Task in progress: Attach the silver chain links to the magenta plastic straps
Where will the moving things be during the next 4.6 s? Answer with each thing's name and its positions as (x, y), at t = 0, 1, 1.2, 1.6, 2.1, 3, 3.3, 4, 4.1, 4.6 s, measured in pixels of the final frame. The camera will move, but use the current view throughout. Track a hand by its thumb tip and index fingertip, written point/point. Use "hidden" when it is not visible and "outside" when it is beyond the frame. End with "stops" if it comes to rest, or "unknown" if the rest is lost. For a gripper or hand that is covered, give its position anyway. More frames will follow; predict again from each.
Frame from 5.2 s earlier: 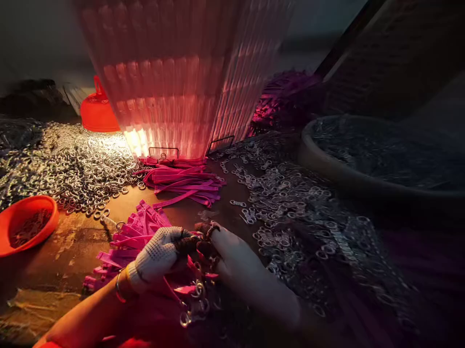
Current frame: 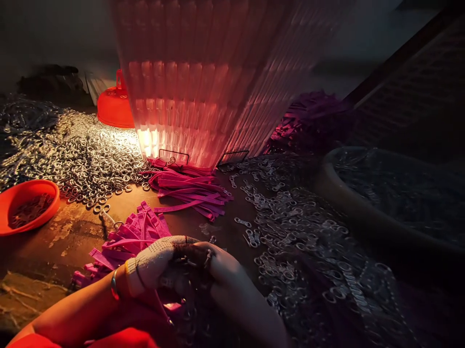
small metal scissors: (207, 259) (213, 255) (217, 246) (214, 250) (217, 240) (214, 250) (216, 248) (219, 250) (219, 249) (214, 251)
handful of silver links: hidden hidden hidden hidden (164, 260) (172, 253) (171, 252) (170, 251) (174, 260) hidden
magenta plastic strap: (161, 304) (163, 303) (164, 303) (162, 304) (159, 297) (158, 290) (162, 295) (162, 296) (162, 298) (165, 301)
left hand: (197, 253)/(200, 255) (196, 245)/(201, 243) (197, 248)/(199, 246) (192, 244)/(193, 236) (173, 235)/(179, 238) (180, 235)/(186, 241) (197, 251)/(196, 249) (177, 227)/(182, 240) (186, 234)/(189, 245) (197, 251)/(200, 245)
right hand: (203, 275)/(176, 248) (204, 261)/(191, 242) (204, 251)/(195, 234) (199, 252)/(190, 232) (203, 237)/(199, 229) (203, 253)/(194, 238) (208, 258)/(196, 239) (203, 251)/(197, 239) (201, 249)/(197, 238) (204, 255)/(191, 241)

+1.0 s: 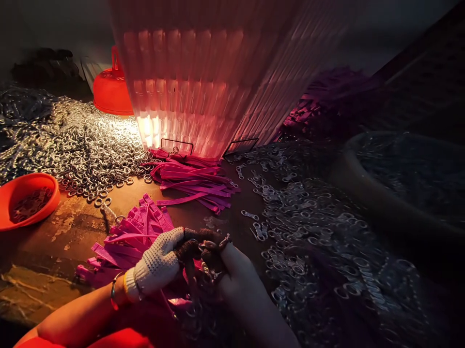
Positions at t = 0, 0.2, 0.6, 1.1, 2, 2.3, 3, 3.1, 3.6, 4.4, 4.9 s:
small metal scissors: (219, 251) (224, 242) (220, 247) (224, 236) (220, 246) (223, 245) (225, 247) (225, 245) (220, 248) (185, 276) (196, 242)
handful of silver links: hidden hidden hidden (167, 258) (175, 249) (175, 249) (173, 248) (178, 257) hidden hidden hidden
magenta plastic strap: (167, 303) (167, 302) (165, 303) (163, 297) (161, 287) (165, 295) (166, 296) (165, 296) (168, 300) (149, 274) hidden
left hand: (201, 242)/(206, 239) (202, 245)/(204, 242) (197, 241)/(197, 231) (176, 231)/(182, 234) (183, 230)/(190, 236) (202, 249)/(201, 246) (180, 222)/(186, 236) (190, 230)/(193, 241) (202, 248)/(206, 241) (174, 204)/(172, 210) (188, 236)/(180, 242)
right hand: (210, 258)/(195, 237) (210, 248)/(200, 230) (204, 249)/(195, 228) (209, 233)/(204, 224) (208, 249)/(198, 234) (214, 254)/(201, 235) (208, 248)/(202, 234) (206, 245)/(202, 233) (209, 252)/(196, 236) (188, 280)/(190, 280) (194, 247)/(195, 250)

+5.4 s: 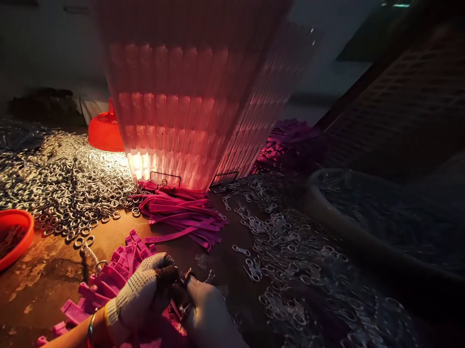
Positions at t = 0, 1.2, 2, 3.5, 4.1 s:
small metal scissors: (186, 285) hidden (212, 304) (224, 306) (238, 244)
magenta plastic strap: hidden (172, 300) (171, 338) (175, 322) (197, 339)
left hand: (180, 268)/(170, 278) (160, 253)/(165, 255) (204, 322)/(207, 336) (164, 288)/(169, 278) (195, 291)/(208, 280)

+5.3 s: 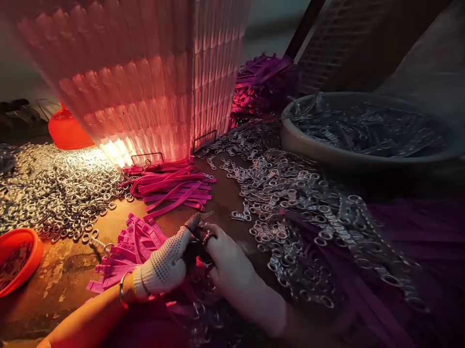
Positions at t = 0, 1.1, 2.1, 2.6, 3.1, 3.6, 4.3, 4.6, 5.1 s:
small metal scissors: (206, 237) (217, 217) (210, 227) (203, 232) (203, 239) (240, 213) (206, 241) (202, 247) (205, 238)
handful of silver links: hidden hidden (178, 240) (169, 243) (161, 246) (153, 249) hidden hidden hidden
magenta plastic strap: hidden (193, 186) (162, 202) (168, 217) (174, 219) (186, 245) hidden hidden hidden
left hand: (187, 258)/(200, 222) (197, 184)/(199, 181) (196, 221)/(191, 234) (193, 242)/(193, 253) (185, 248)/(192, 254) (163, 222)/(173, 236) (188, 239)/(188, 255) (191, 242)/(190, 251) (194, 225)/(192, 235)
right hand: (209, 253)/(194, 243) (223, 227)/(213, 224) (218, 243)/(207, 239) (214, 250)/(203, 243) (210, 258)/(205, 253) (248, 216)/(242, 216) (209, 244)/(195, 235) (206, 252)/(203, 252) (213, 257)/(205, 253)

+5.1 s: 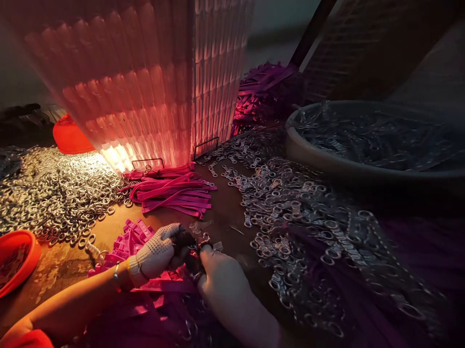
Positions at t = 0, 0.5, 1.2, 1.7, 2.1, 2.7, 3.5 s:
small metal scissors: (201, 249) (225, 224) (203, 245) (199, 245) (218, 237) (213, 245) (206, 257)
magenta plastic strap: hidden (183, 192) (164, 225) (167, 229) (172, 245) (183, 249) hidden
left hand: (190, 235)/(187, 246) (200, 210)/(199, 211) (191, 260)/(188, 264) (184, 261)/(186, 264) (152, 242)/(158, 234) (165, 244)/(171, 247) (190, 259)/(187, 262)
right hand: (209, 271)/(200, 266) (229, 237)/(214, 228) (212, 259)/(203, 255) (203, 266)/(198, 260) (221, 239)/(222, 240) (258, 225)/(254, 228) (219, 269)/(208, 270)

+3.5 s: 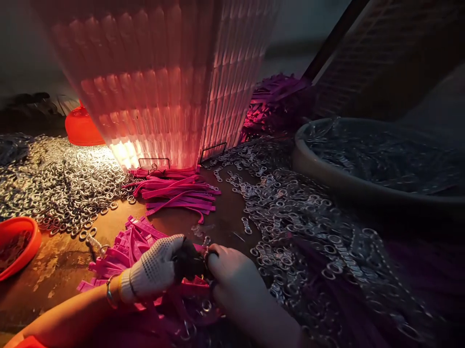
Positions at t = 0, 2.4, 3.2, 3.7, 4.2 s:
small metal scissors: (209, 259) (206, 246) (205, 251) (204, 255) (204, 255)
left hand: (195, 259)/(192, 262) (195, 261)/(201, 260) (180, 231)/(193, 236) (199, 251)/(198, 259) unknown
right hand: (221, 272)/(211, 272) (212, 265)/(207, 262) (245, 232)/(243, 231) (215, 263)/(196, 249) (207, 274)/(205, 271)

